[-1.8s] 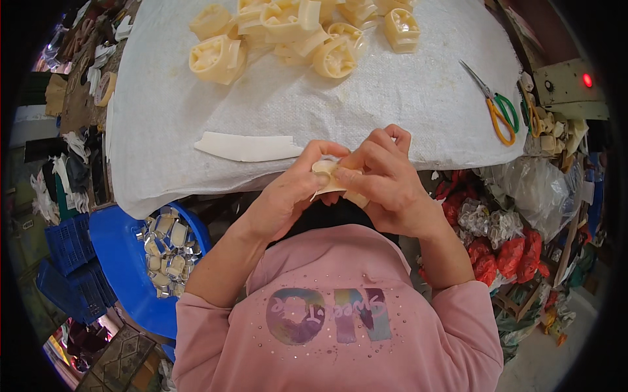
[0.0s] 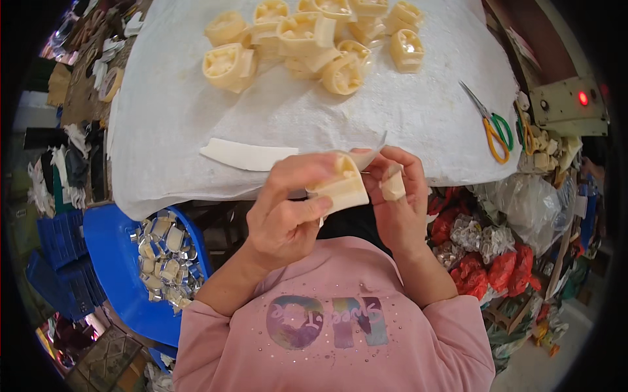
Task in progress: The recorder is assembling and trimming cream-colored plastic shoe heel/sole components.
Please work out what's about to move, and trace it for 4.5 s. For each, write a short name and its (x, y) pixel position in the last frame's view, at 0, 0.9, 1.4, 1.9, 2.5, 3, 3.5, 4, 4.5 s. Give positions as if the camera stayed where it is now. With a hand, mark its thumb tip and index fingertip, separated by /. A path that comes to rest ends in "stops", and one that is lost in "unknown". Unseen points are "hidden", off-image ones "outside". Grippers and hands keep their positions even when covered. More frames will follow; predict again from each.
cream plastic shoe heel: (339, 184) (344, 194) (342, 190) (351, 197) (337, 177) (356, 185) (350, 184) (370, 180) (347, 191)
silver strip with white backing: (364, 158) (357, 172) (354, 178) (365, 201) (349, 158) (368, 168) (366, 176) (348, 177) (328, 177)
left hand: (331, 200)/(329, 203) (334, 213)/(335, 216) (338, 212)/(338, 215) (334, 207)/(338, 209) (327, 179)/(319, 169) (345, 181)/(335, 171) (345, 186)/(335, 178) (329, 199)/(341, 133) (333, 172)/(345, 144)
right hand: (384, 174)/(380, 148) (392, 178)/(374, 173) (374, 183)/(352, 185) (364, 199)/(346, 157) (384, 160)/(369, 127) (368, 172)/(371, 162) (413, 153)/(396, 117) (366, 202)/(395, 128) (340, 213)/(372, 148)

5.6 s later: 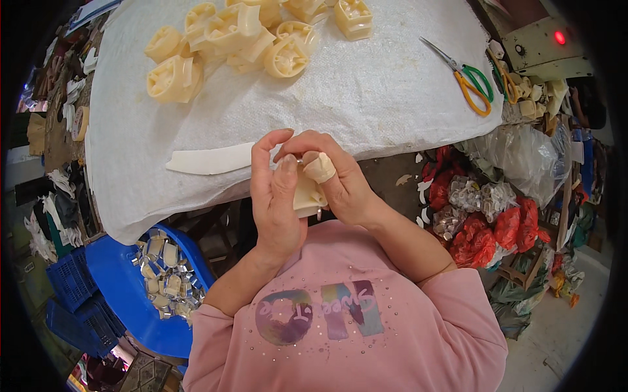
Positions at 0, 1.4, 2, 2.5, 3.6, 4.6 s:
cream plastic shoe heel: (307, 191) (293, 175) (305, 163) (313, 171) (302, 159) (330, 157)
silver strip with white backing: (300, 165) (274, 152) (309, 136) (307, 146) (304, 130) (313, 147)
left hand: (285, 157)/(290, 129) (243, 156)/(273, 115) (321, 187)/(291, 137) (317, 182)/(299, 146) (308, 168)/(294, 143) (309, 186)/(303, 177)
right hand: (304, 167)/(287, 151) (319, 141)/(287, 134) (335, 145)/(325, 124) (323, 134)/(315, 134) (305, 157)/(299, 120) (333, 122)/(319, 127)

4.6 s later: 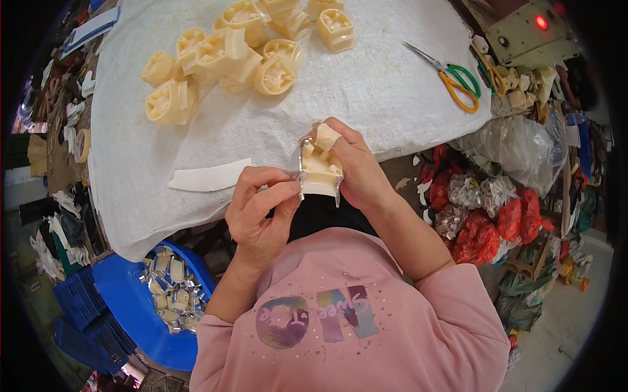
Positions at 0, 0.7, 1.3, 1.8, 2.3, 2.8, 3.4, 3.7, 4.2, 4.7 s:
cream plastic shoe heel: (320, 167) (307, 154) (299, 137) (296, 139) (295, 139) (295, 140) (298, 137) (297, 139) (293, 138) (292, 135)
silver strip with white backing: (303, 159) (321, 149) (298, 151) (297, 153) (296, 154) (295, 154) (299, 152) (298, 154) (293, 154) (290, 151)
green and yellow handled scissors: (446, 75) (446, 75) (452, 75) (368, 180) (360, 180) (356, 180) (450, 140) (441, 98) (386, 105) (386, 126)
left hand: (302, 195)/(295, 188) (296, 177)/(304, 167) (291, 160)/(301, 140) (284, 160)/(290, 148) (283, 160)/(290, 147) (283, 161)/(290, 148) (285, 160)/(292, 146) (285, 160)/(290, 147) (287, 159)/(292, 145) (287, 155)/(293, 143)
right hand: (321, 133)/(308, 139) (366, 115)/(346, 105) (460, 94)/(455, 61) (376, 215)/(352, 187) (356, 204)/(339, 184) (355, 206)/(339, 185) (433, 168)/(408, 112) (424, 105)/(423, 60) (361, 109)/(359, 73) (371, 135)/(359, 97)

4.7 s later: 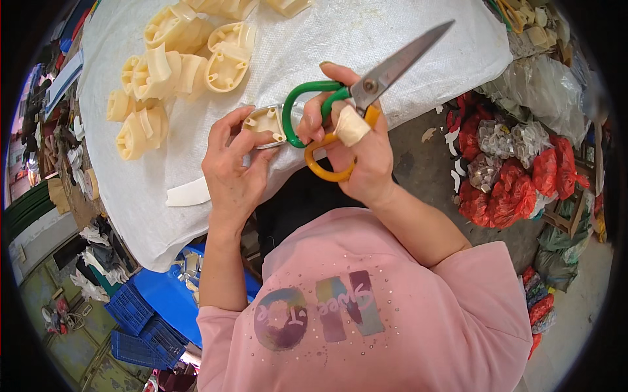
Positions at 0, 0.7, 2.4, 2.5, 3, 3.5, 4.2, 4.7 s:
cream plastic shoe heel: (266, 125) (230, 157) hidden hidden hidden hidden hidden hidden
cream plastic shoe heel: (226, 71) (226, 71) (226, 71) (226, 71) (226, 71) (272, 60) (315, 74) (240, 199)
silver strip with white backing: (269, 143) (242, 172) hidden hidden hidden hidden hidden hidden
silver strip with white backing: (190, 193) (190, 193) (182, 169) (180, 120) (191, 168) (204, 165) (212, 168) (200, 190)
green and yellow handled scissors: (355, 100) (428, 11) stops
left hand: (268, 148)/(268, 134) (242, 179)/(223, 168) (225, 197)/(216, 190) (224, 203)/(213, 194) (176, 179)/(192, 142) (180, 181)/(197, 146) (186, 178)/(207, 146) (192, 195)/(220, 149)
right hand: (342, 113)/(322, 64) (429, 21)/outside (218, 163)/(200, 158) (222, 135)/(200, 124) (224, 120)/(211, 81) (268, 72)/(259, 42) (319, 92)/(314, 59) (258, 184)/(227, 190)

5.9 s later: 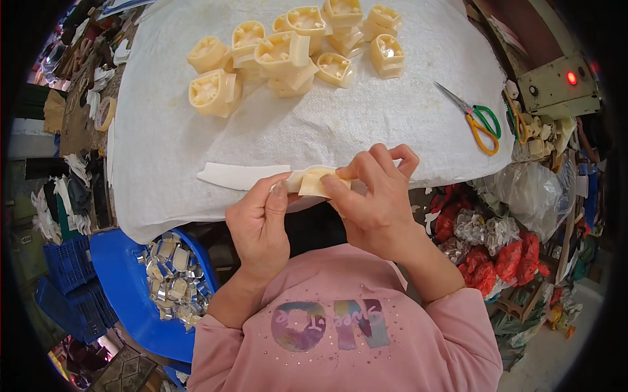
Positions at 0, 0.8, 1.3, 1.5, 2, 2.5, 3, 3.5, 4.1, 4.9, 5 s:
cream plastic shoe heel: (322, 182) (327, 187) (331, 201) (338, 192) (346, 206) (343, 205) (308, 175) (346, 201) (341, 191) (347, 194) (341, 195)
silver strip with white backing: (293, 181) (310, 193) (319, 201) (321, 191) (325, 201) (325, 202) (328, 154) (356, 185) (345, 183) (354, 186) (354, 180)
left hand: (280, 183)/(291, 175) (290, 183)/(308, 157) (326, 191)/(343, 175) (301, 180)/(300, 150) (334, 201)/(324, 201) (347, 215)/(330, 205) (298, 194)/(301, 193) (335, 216)/(336, 218) (332, 209)/(334, 209) (338, 201)/(332, 196) (331, 193)/(322, 181)
right hand: (344, 199)/(327, 186) (346, 199)/(337, 187) (347, 214)/(336, 208) (354, 204)/(340, 190) (357, 210)/(341, 193) (362, 210)/(340, 201) (384, 215)/(407, 153) (389, 186)/(371, 181) (364, 197)/(350, 190) (351, 184)/(344, 149) (371, 175)/(364, 140)

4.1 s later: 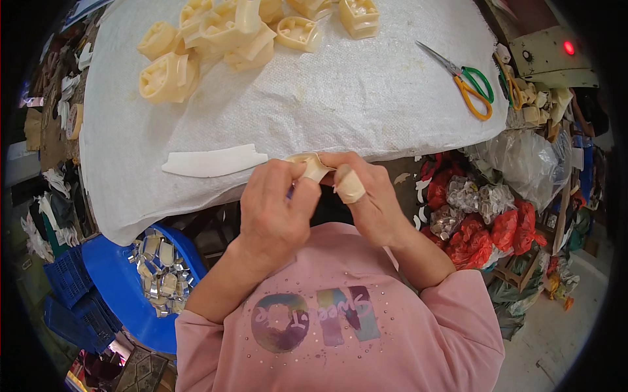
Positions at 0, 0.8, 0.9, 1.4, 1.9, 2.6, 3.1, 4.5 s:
cream plastic shoe heel: (310, 169) (314, 172) (308, 173) (321, 176) (325, 181) (323, 182) (311, 194) (295, 183)
silver strip with white backing: (316, 158) (325, 160) (323, 155) (330, 150) (341, 169) (300, 183) (287, 196) (293, 155)
left hand: (304, 188)/(305, 189) (307, 180)/(298, 175) (298, 172)/(287, 159) (307, 171)/(298, 164) (314, 172)/(303, 163) (304, 189)/(313, 120) (298, 172)/(317, 135) (252, 157)/(284, 138)
right hand: (338, 173)/(323, 165) (321, 159)/(312, 120) (343, 147)/(333, 107) (330, 158)/(330, 147) (368, 126)/(353, 126) (329, 210)/(337, 124) (316, 222)/(329, 142) (321, 186)/(290, 142)

